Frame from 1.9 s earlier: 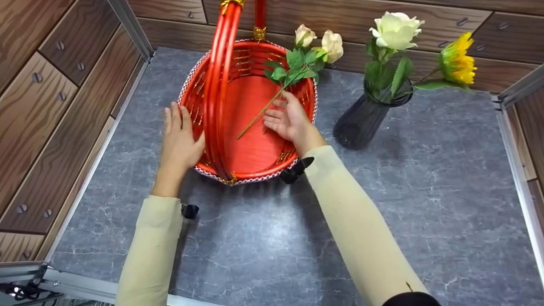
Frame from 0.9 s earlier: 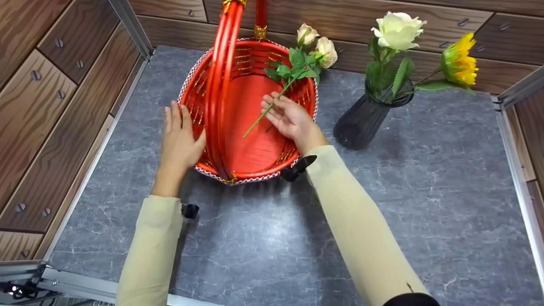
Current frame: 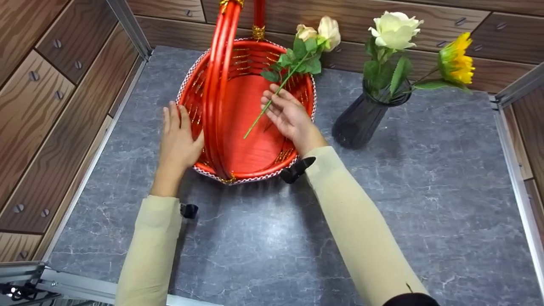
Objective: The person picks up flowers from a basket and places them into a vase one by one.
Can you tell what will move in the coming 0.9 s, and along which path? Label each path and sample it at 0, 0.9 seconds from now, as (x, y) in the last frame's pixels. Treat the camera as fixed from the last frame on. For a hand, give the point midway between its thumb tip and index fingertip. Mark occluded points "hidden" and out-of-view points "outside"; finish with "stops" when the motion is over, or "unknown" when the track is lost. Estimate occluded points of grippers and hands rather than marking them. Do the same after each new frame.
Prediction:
peach rose with bright green stem: (292, 74) (322, 33)
right hand: (280, 97) (298, 81)

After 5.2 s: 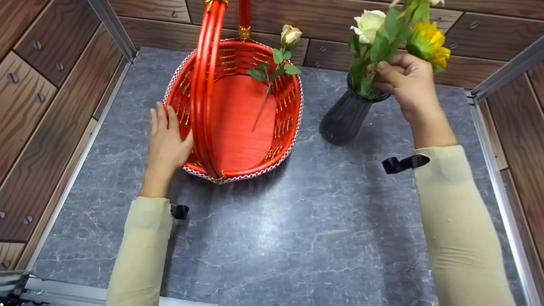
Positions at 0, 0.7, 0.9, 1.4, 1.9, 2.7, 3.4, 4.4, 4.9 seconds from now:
pale pink rosebud with dark leaves: (272, 78) (272, 78) (272, 78) (272, 78) (272, 78) (272, 78) (273, 78) (290, 65) (322, 62)
right hand: (384, 71) (399, 73) (402, 79) (320, 101) (285, 96) (279, 96) (274, 91) (282, 91) (309, 91)

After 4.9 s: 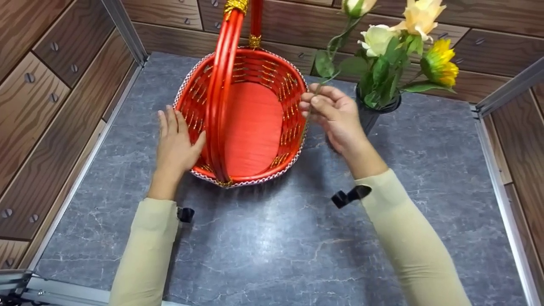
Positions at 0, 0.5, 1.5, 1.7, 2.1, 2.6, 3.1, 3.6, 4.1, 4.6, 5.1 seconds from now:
pale pink rosebud with dark leaves: (332, 72) (378, 59) (433, 46) (405, 52) (399, 55) (389, 56) (382, 58) (369, 67) (366, 72) stops
right hand: (318, 99) (360, 86) (412, 67) (392, 78) (382, 85) (380, 81) (384, 85) (372, 96) (375, 99) (394, 91) (405, 122)

